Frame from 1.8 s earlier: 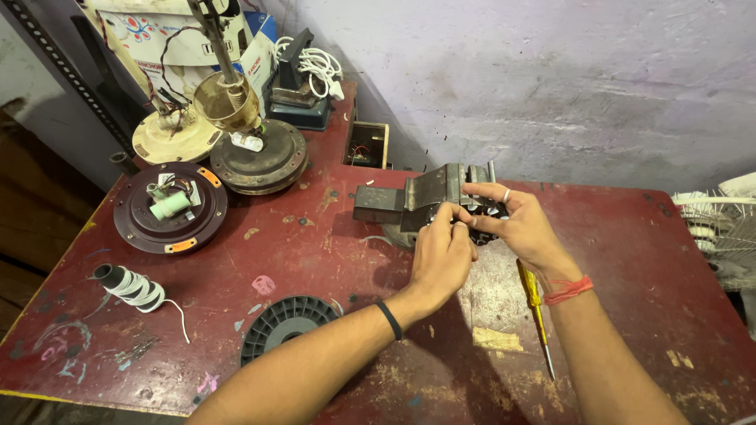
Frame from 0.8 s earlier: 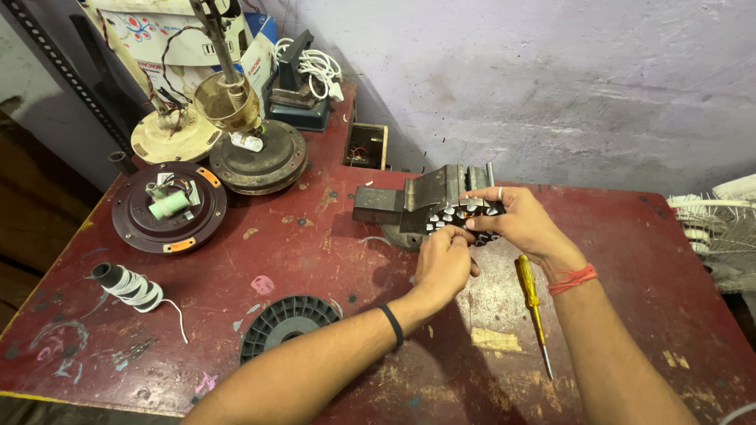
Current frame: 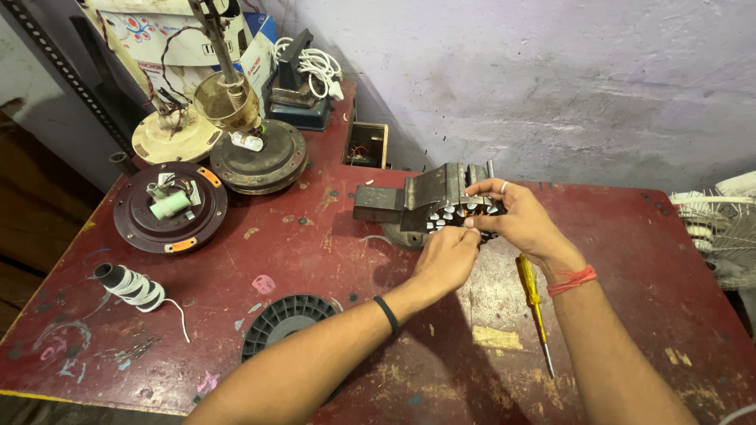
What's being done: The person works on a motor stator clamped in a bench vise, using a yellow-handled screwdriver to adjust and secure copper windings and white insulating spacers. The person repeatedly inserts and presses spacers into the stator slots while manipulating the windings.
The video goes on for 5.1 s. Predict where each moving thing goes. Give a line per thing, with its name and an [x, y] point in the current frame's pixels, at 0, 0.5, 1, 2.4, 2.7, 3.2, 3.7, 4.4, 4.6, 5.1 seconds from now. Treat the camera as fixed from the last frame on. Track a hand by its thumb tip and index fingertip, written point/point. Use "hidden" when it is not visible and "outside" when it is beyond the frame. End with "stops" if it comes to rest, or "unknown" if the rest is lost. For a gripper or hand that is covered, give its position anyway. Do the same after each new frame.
left hand: [474, 231]/[469, 259] [473, 234]/[469, 255] [486, 260]/[466, 275] [425, 192]/[441, 218] [432, 203]/[448, 230] [462, 213]/[466, 228] [518, 301]/[491, 321] [468, 338]/[468, 323] [461, 227]/[467, 238] [476, 318]/[487, 329]
right hand: [469, 224]/[464, 196] [470, 223]/[467, 198] [469, 224]/[467, 204] [486, 214]/[479, 215] [491, 207]/[498, 194] [487, 207]/[490, 198] [483, 225]/[481, 218] [484, 264]/[479, 261] [465, 331]/[458, 331] [502, 251]/[496, 229]

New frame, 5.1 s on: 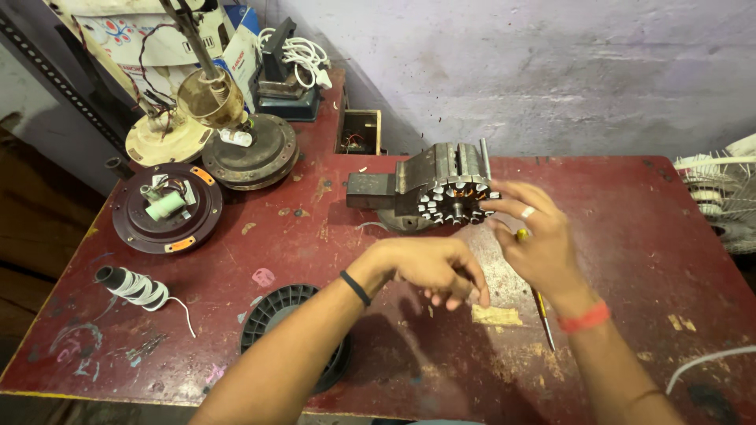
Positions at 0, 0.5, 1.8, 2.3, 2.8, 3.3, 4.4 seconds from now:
left hand: [468, 296]/[481, 305] [470, 213]/[479, 226] [447, 186]/[454, 212] [461, 203]/[463, 226] [484, 240]/[491, 253] [474, 271]/[490, 279] [452, 204]/[463, 209]
right hand: [491, 226]/[482, 204] [468, 202]/[465, 191] [460, 194]/[462, 166] [460, 196]/[456, 173] [459, 200]/[458, 180] [458, 201]/[458, 178] [438, 358]/[430, 352]

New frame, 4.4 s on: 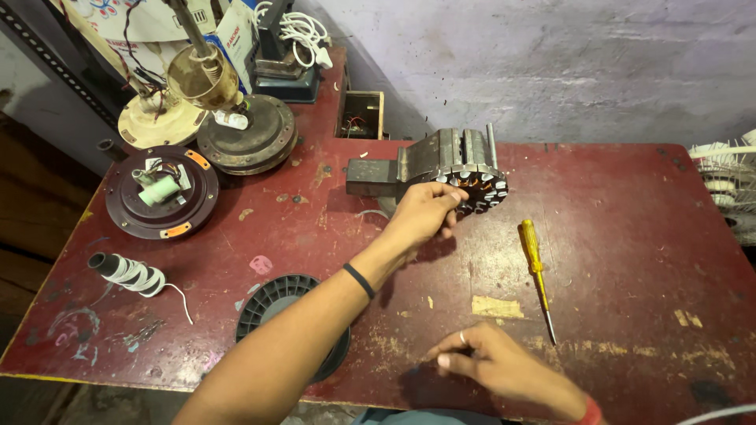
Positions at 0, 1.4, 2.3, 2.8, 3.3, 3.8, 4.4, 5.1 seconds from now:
yellow-handled screwdriver: [539, 276] [550, 239] [542, 243] [521, 235] [518, 229] [528, 204] [534, 251] [506, 250]
left hand: [458, 196]/[469, 201] [464, 186]/[457, 155] [461, 191]/[461, 163] stops
right hand: [440, 355]/[431, 348] [514, 219]/[522, 209] [507, 219]/[516, 216] [495, 213]/[501, 207] [495, 212]/[494, 207] [499, 192]/[499, 189] [508, 224]/[512, 222] [488, 223]/[493, 222]

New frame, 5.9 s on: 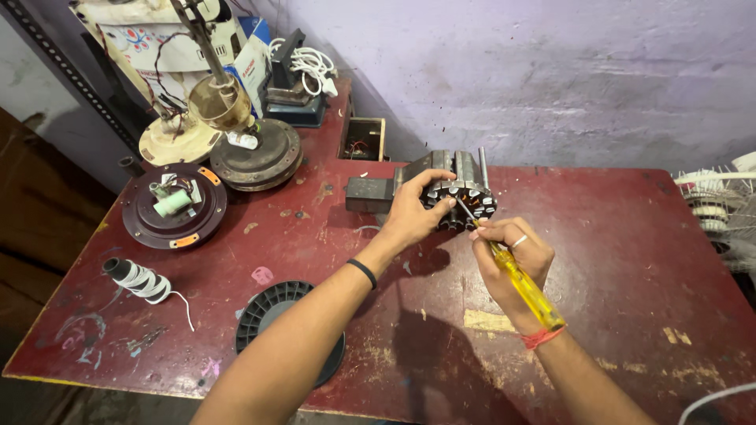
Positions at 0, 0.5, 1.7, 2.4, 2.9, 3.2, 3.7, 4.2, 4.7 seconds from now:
yellow-handled screwdriver: [500, 254] [491, 258] [492, 249] [559, 229] [642, 112] [551, 111] [487, 115] stops
right hand: [480, 234]/[481, 233] [472, 232]/[476, 235] [472, 222]/[477, 223] [522, 199]/[523, 195] [625, 99]/[596, 106] [525, 118]/[516, 128] [469, 137]/[472, 145] [464, 133]/[466, 138] [465, 132]/[465, 138]

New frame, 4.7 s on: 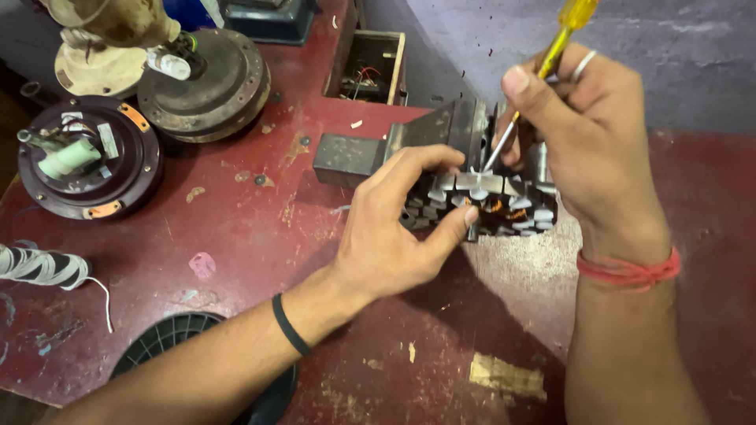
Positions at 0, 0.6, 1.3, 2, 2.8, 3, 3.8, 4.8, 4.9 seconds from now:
yellow-handled screwdriver: [569, 28] [550, 40] [534, 43] [554, 63] [593, 27] [635, 36] [489, 153] [512, 159] [563, 122]
left hand: [469, 213]/[454, 166] [468, 220]/[459, 174] [469, 221]/[461, 176] [465, 224]/[465, 215] [459, 221]/[441, 169] [461, 227]/[456, 151] [461, 217]/[466, 149] [469, 225]/[462, 160] [470, 227]/[460, 160]
right hand: [514, 73]/[512, 86] [492, 87]/[499, 92] [488, 84]/[491, 101] [516, 68]/[526, 94] [548, 51]/[547, 71] [552, 80]/[549, 86] [472, 196]/[472, 176] [477, 208]/[475, 189] [503, 178]/[507, 170]

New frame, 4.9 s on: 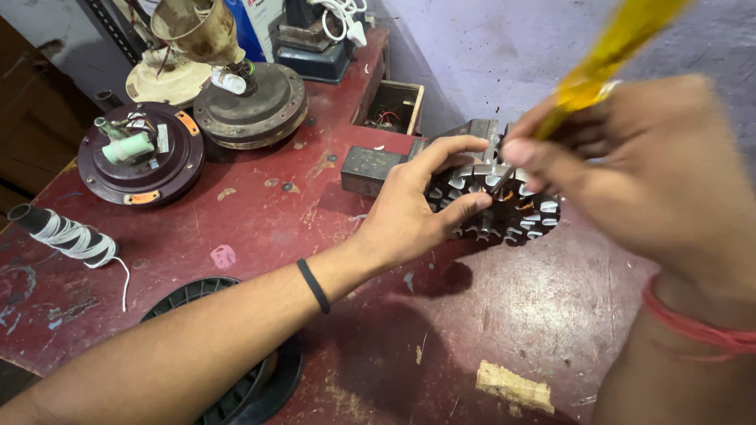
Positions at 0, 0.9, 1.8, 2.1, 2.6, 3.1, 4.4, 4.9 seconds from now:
yellow-handled screwdriver: [571, 100] [645, 151] [636, 168] [637, 153] [637, 127] [612, 140] [601, 126] [590, 108]
right hand: [521, 147]/[524, 145] [550, 174]/[550, 160] [545, 186]/[539, 180] [541, 173]/[538, 167] [547, 152]/[542, 151] [532, 168]/[535, 174] [517, 157]/[529, 161] [514, 137]/[525, 138]

